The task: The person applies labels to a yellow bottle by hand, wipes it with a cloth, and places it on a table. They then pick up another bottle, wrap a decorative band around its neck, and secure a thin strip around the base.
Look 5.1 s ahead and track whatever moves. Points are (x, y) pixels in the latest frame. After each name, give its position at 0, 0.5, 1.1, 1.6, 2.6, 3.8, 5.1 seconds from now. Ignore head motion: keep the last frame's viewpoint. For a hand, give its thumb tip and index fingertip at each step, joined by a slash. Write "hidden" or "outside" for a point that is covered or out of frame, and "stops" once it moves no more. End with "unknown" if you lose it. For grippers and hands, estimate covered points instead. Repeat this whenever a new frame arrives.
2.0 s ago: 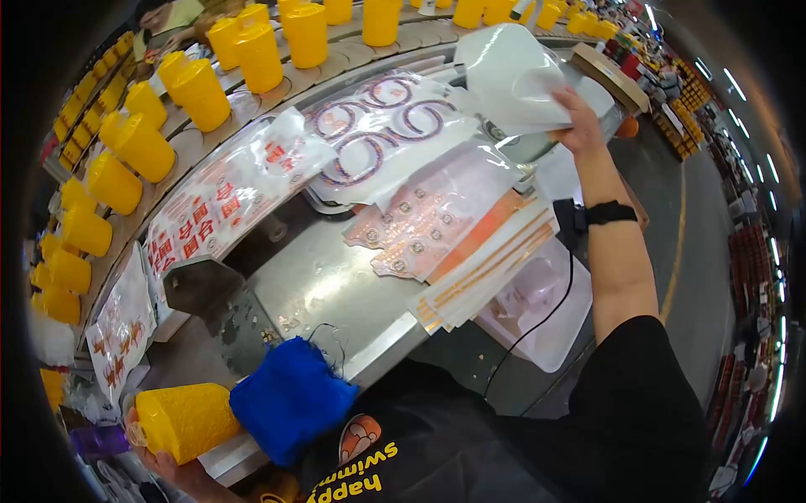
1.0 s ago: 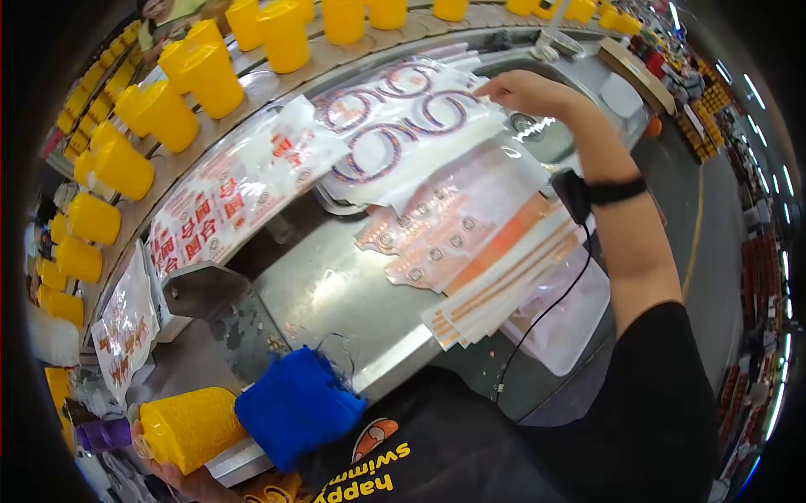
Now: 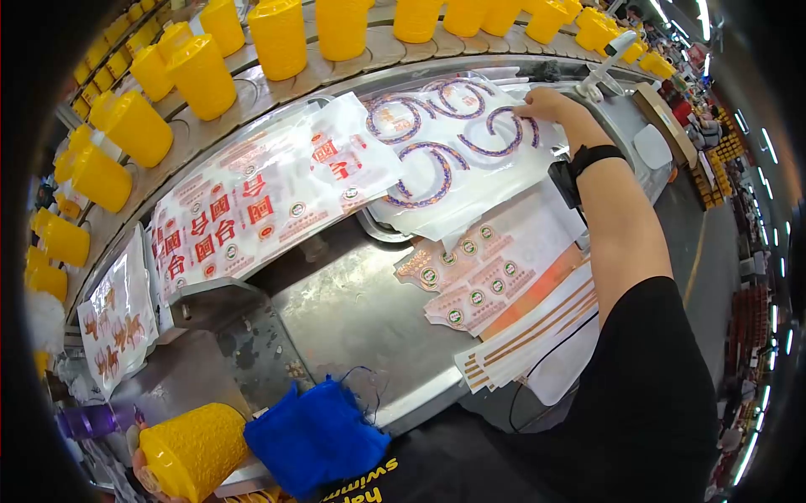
yellow bottle: (192, 450) (192, 449) (184, 493) outside (190, 487) (185, 499) (183, 496)
purple patterned ring decal: (494, 132) (515, 124) (367, 281) (190, 501) (173, 481) (180, 489) (180, 491)
right hand: (514, 115)/(527, 108) (537, 102)/(542, 97) (169, 402)/(182, 385) (179, 501)/(195, 499) outside/(199, 502) (196, 502)/(180, 478) outside/(176, 476)

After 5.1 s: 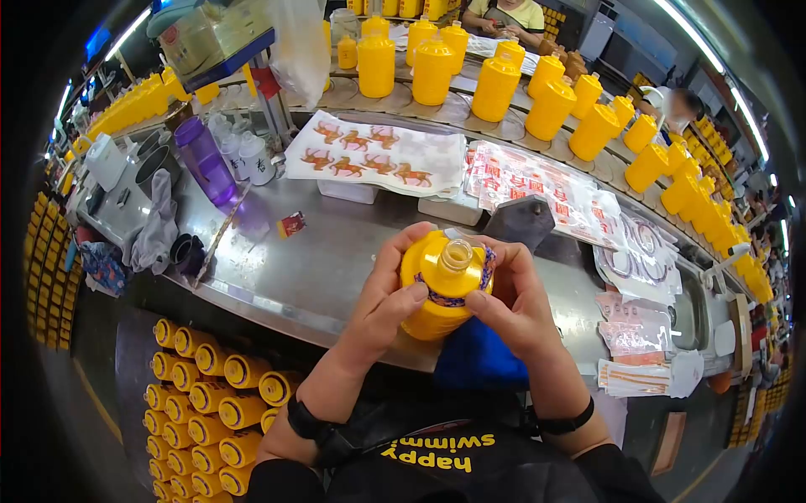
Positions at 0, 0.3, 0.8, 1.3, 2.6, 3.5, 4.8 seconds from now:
purple patterned ring decal: (453, 277) (453, 276) (452, 276) (450, 275) (445, 265) (440, 262) (434, 267)
left hand: (423, 288)/(424, 225) (424, 289)/(426, 226) (421, 288)/(425, 227) (415, 313)/(410, 269) (427, 322)/(415, 305) (407, 275)/(389, 227) (417, 290)/(388, 239)
right hand: (468, 298)/(487, 262) (469, 302)/(488, 261) (464, 301)/(484, 258) (466, 299)/(482, 256) (462, 289)/(478, 265) (457, 293)/(475, 271) (461, 297)/(467, 261)

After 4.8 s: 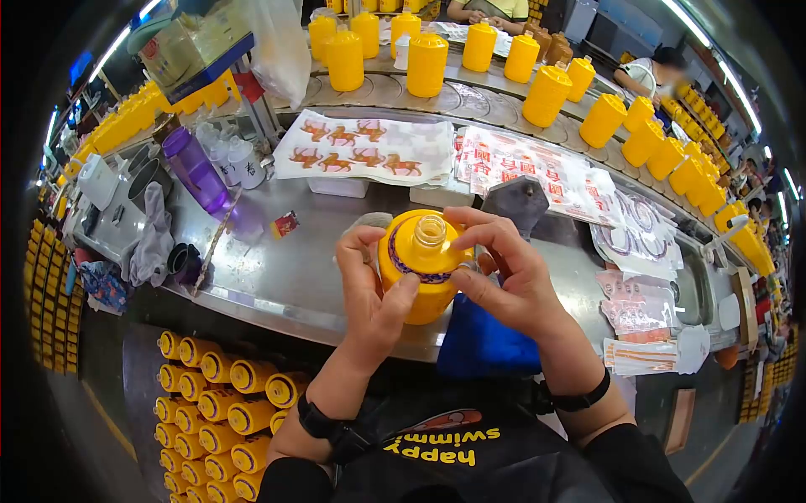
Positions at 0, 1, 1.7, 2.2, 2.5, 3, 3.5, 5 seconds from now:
left hand: (411, 278)/(378, 228) (409, 275)/(381, 231) (417, 283)/(385, 242) (413, 284)/(384, 241) (409, 275)/(379, 223) (428, 284)/(385, 235) (396, 256)/(382, 212) (423, 266)/(395, 212)
right hand: (455, 281)/(459, 244) (450, 273)/(446, 223) (448, 277)/(461, 236) (460, 262)/(458, 229) (454, 267)/(463, 239) (461, 226)/(444, 218) (449, 293)/(466, 222) (443, 258)/(445, 222)

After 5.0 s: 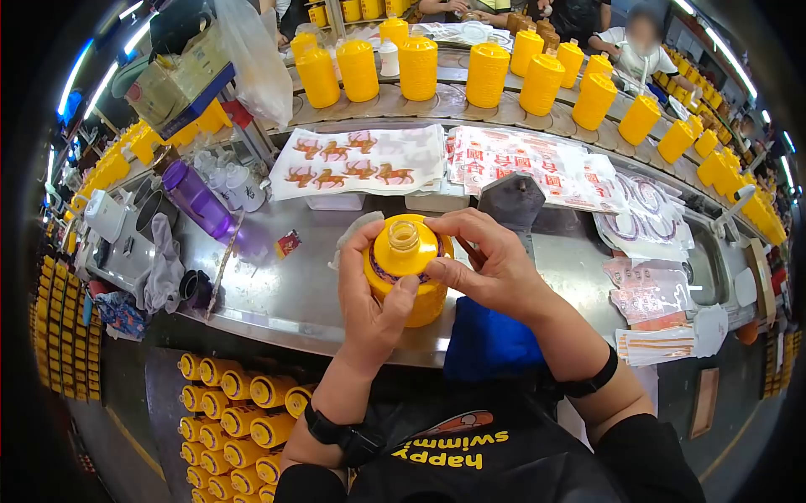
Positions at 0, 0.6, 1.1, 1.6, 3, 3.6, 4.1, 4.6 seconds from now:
left hand: (410, 277)/(380, 226) (431, 321)/(416, 301) (425, 315)/(418, 308) (408, 282)/(372, 246) (397, 284)/(371, 240) (414, 280)/(376, 239) (409, 282)/(375, 236) (404, 277)/(373, 234)
right hand: (429, 268)/(431, 231) (427, 302)/(429, 222) (423, 307)/(428, 223) (416, 305)/(430, 225) (423, 274)/(430, 230) (432, 260)/(429, 231) (433, 261)/(431, 231) (461, 257)/(458, 220)

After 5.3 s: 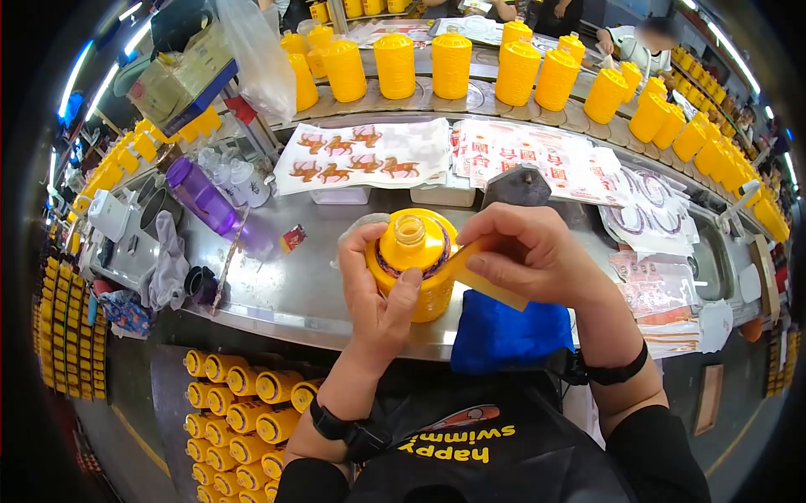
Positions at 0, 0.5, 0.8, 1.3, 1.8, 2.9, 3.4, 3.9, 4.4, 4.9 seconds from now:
yellow squeegee card: (489, 273) (489, 268) (480, 233) hidden hidden hidden hidden hidden hidden hidden
left hand: (413, 269)/(380, 228) (416, 273)/(381, 229) (416, 275)/(381, 227) (429, 306)/(429, 302) (409, 283)/(383, 246) (413, 279)/(383, 243) (404, 300)/(380, 276) (411, 278)/(374, 243) (429, 318)/(424, 308) (366, 273)/(357, 251)
right hand: (472, 264)/(469, 241) (477, 256)/(473, 235) (486, 248)/(470, 215) (432, 297)/(438, 209) (429, 298)/(439, 217) (428, 295)/(435, 215) (428, 300)/(439, 218) stops

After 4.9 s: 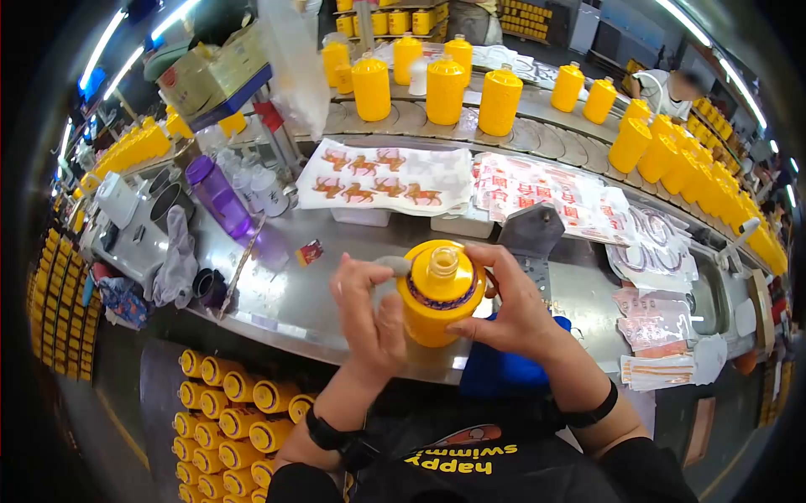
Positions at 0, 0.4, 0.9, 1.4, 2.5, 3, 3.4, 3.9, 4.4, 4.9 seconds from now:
yellow bottle: (440, 290) (445, 294) (466, 316) (450, 304) (449, 305) (443, 301) (442, 295) stops
left hand: (398, 298)/(390, 276) (362, 302)/(368, 268) (527, 310)/(476, 267) (393, 286)/(386, 264) (413, 246)/(418, 243) (409, 326)/(398, 298) (435, 307)/(405, 267) (436, 306)/(406, 258) (431, 307)/(407, 260) (435, 304)/(415, 255)
right hand: (451, 328)/(465, 252) (438, 328)/(465, 233) (442, 325)/(477, 228) (442, 336)/(471, 232) (452, 336)/(476, 244) (449, 338)/(469, 250) unknown

